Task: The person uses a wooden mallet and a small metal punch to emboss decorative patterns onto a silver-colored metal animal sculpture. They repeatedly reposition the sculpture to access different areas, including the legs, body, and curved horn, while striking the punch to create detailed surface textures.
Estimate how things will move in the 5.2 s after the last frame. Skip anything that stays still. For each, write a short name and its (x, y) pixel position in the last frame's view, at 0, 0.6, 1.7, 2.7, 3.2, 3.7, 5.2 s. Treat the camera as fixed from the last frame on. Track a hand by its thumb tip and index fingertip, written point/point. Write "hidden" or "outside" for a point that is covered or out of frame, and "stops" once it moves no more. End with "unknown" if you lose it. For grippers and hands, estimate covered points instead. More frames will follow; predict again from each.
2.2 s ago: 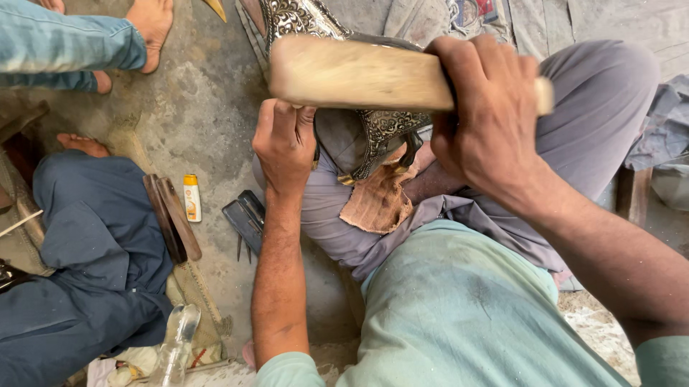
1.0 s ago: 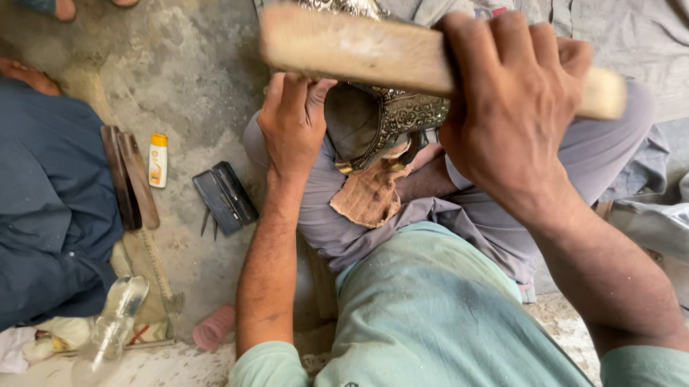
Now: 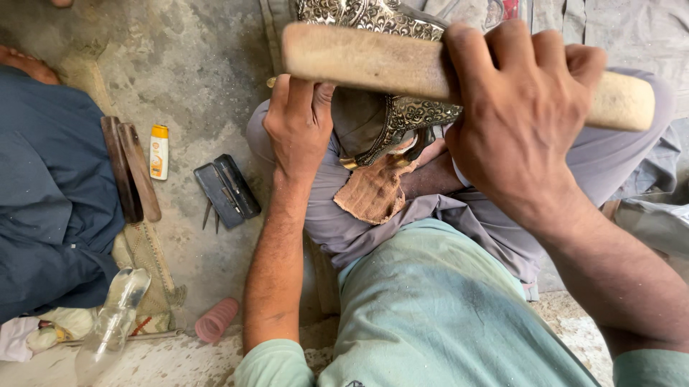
flat wooden mallet: (468, 75) (416, 52) (433, 62) (492, 77) (475, 75) (457, 74) (425, 60)
small metal punch: (310, 71) (308, 74) (316, 84) (315, 90) (314, 93) hidden (312, 93)
left hand: (330, 76)/(314, 68) (330, 80)/(310, 72) (334, 88)/(319, 78) (334, 89)/(319, 85) (333, 90)/(320, 84) (337, 91)/(318, 87) (334, 98)/(320, 95)
right hand: (475, 86)/(462, 46) (474, 90)/(457, 34) (468, 96)/(471, 32) (469, 79)/(463, 30) (458, 86)/(454, 26) (463, 94)/(455, 34) (459, 96)/(457, 37)

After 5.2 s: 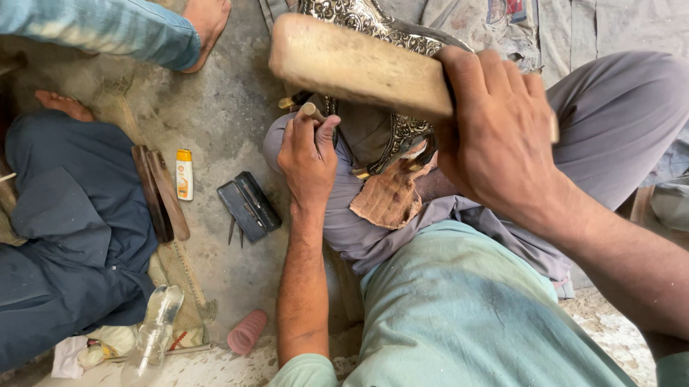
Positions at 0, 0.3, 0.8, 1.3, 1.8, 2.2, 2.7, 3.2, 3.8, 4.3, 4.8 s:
flat wooden mallet: (415, 84) (469, 109) (473, 109) (477, 117) (480, 118) (421, 97) (422, 99) (427, 113) (525, 101) (540, 75) (477, 12)
small metal punch: (314, 116) hidden hidden hidden hidden (318, 122) (319, 128) (323, 138) (279, 124) (311, 64) hidden
left hand: (335, 119)/(321, 117) (337, 121)/(320, 116) (335, 122)/(320, 115) (333, 124)/(319, 119) (333, 126)/(318, 118) (336, 127)/(319, 120) (337, 130)/(318, 122) (334, 141)/(320, 133) (305, 121)/(291, 115) (341, 65)/(318, 53) (338, 61)/(328, 49)
right hand: (452, 114)/(442, 61) (454, 116)/(437, 70) (452, 115)/(437, 72) (451, 121)/(440, 72) (451, 121)/(440, 75) (450, 126)/(447, 70) (449, 130)/(446, 76) (454, 139)/(449, 83) (521, 144)/(553, 92) (536, 114)/(578, 51) (498, 12)/outside

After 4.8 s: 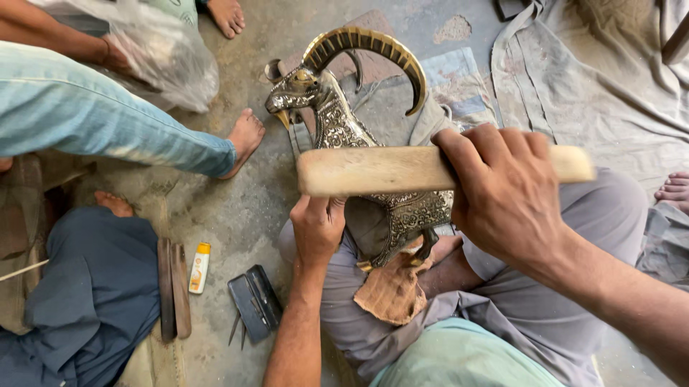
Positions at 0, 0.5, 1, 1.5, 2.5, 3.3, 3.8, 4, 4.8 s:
flat wooden mallet: (446, 169) (480, 149) (447, 162) (468, 157) (433, 134) (392, 128) (428, 109) (431, 111) (440, 103)
left hand: (349, 188)/(341, 180) (339, 185)/(333, 167) (341, 193)/(338, 174) (341, 188)/(336, 175) (353, 173)/(342, 165) (347, 167)/(340, 167) (347, 176)/(336, 171) (348, 178)/(337, 173) (361, 178)/(344, 161)
right hand: (461, 169)/(445, 136) (461, 152)/(446, 125) (460, 164)/(451, 132) (465, 160)/(451, 131) (442, 138)/(415, 114) (419, 133)/(382, 105) (443, 119)/(400, 86) (447, 120)/(402, 81) (456, 113)/(419, 79)

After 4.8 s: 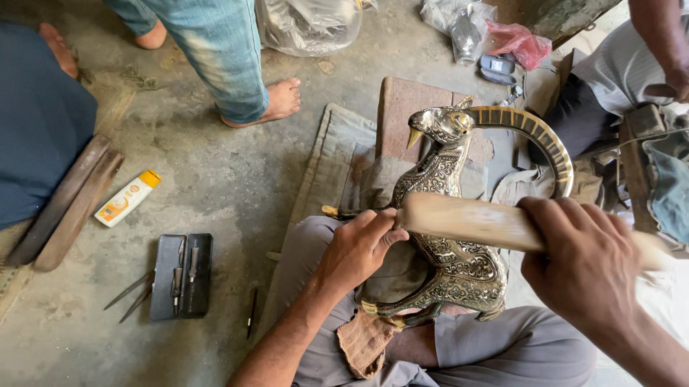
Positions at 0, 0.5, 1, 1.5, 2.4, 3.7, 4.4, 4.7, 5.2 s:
flat wooden mallet: (533, 231) (534, 236) (517, 224) (521, 226) (493, 218) (490, 221) (508, 240) (500, 244) (601, 330)
small metal punch: (399, 219) (399, 223) (394, 219) (387, 223) (379, 228) (374, 230) (375, 236) (376, 236) (352, 228)
left hand: (405, 238)/(402, 214) (404, 238)/(400, 216) (401, 237)/(395, 216) (397, 238)/(388, 217) (388, 240)/(379, 223) (384, 243)/(377, 222) (382, 248)/(375, 230) (380, 249)/(375, 230) (359, 240)/(351, 231)
right hand: (537, 245)/(532, 206) (533, 246)/(529, 213) (526, 240)/(527, 211) (519, 236)/(511, 207) (509, 237)/(505, 212) (497, 237)/(495, 207) (501, 247)/(498, 219) (505, 255)/(497, 226) (555, 338)/(571, 337)

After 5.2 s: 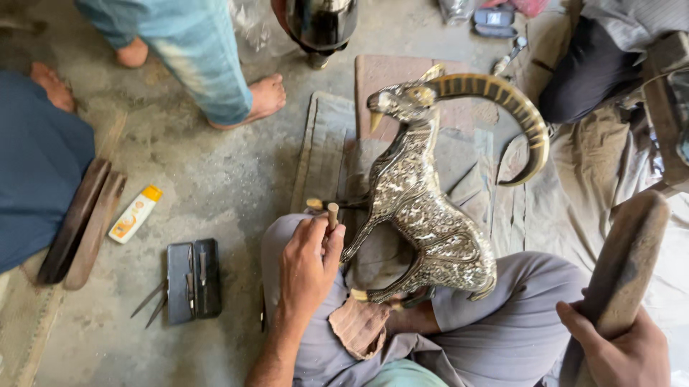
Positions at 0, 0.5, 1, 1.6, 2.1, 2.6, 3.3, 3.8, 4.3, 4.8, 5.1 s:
flat wooden mallet: (611, 296) (540, 186) (548, 219) (682, 386) (510, 213) (575, 239) (431, 78) (300, 206) (489, 230) (486, 249) (482, 242)
small metal punch: (333, 219) (341, 228) (395, 335) (345, 325) (306, 304) (330, 274) (336, 329) (361, 317) (324, 297) (383, 141) (390, 165)
engraved silver ibex sculpture: (420, 210) (422, 232) (475, 312) (511, 324) (456, 314) (470, 324) (494, 228) (432, 204) (452, 212) stops
left hand: (341, 230)/(333, 223) (360, 239)/(354, 243) (420, 341)/(402, 320) (366, 327)/(352, 323) (337, 298)/(324, 302) (364, 271)/(345, 277) (398, 327)/(345, 308) (396, 317)/(379, 305) (336, 300)/(327, 298) (382, 165)/(379, 133) (383, 183)/(395, 151)
right hand: (561, 308)/(581, 304) (508, 216)/(513, 188) (516, 254)/(524, 246) (614, 369)/(616, 280) (485, 272)/(466, 215) (548, 290)/(513, 237) (438, 167)/(429, 156) (309, 241)/(315, 202) (456, 259)/(476, 225) (468, 277)/(488, 235) (468, 268)/(489, 227)

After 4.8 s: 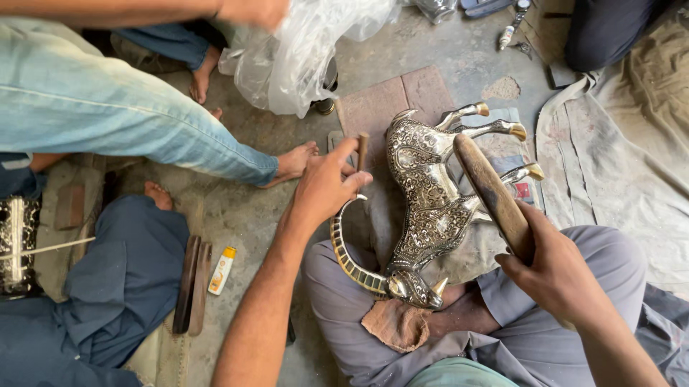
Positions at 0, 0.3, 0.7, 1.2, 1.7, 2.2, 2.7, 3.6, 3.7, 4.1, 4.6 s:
flat wooden mallet: (511, 220) (505, 214) (501, 206) (484, 183) (492, 184) (463, 144) (483, 138) (458, 126) (440, 126) (451, 138) (445, 145)
small metal punch: (361, 156) (384, 170) (381, 167) (375, 164) (371, 162) (355, 158) (344, 167) (326, 185) (326, 187) (331, 187) (321, 181)
left hand: (366, 176)/(356, 149) (382, 188)/(384, 156) (378, 189)/(375, 162) (375, 186)/(368, 160) (369, 183)/(364, 158) (361, 181)/(350, 158) (355, 183)/(337, 166) (344, 195)/(324, 183) (344, 197)/(323, 186) (347, 194)/(331, 189) (336, 189)/(324, 181)
right hand: (494, 254)/(514, 204) (494, 245)/(510, 196) (497, 218)/(488, 173) (489, 211)/(485, 161) (483, 198)/(476, 153) (480, 174)/(468, 140) (462, 144)/(450, 117) (464, 141)/(431, 98) (454, 143)/(426, 102) (426, 144)/(408, 122) (438, 158)/(412, 123)

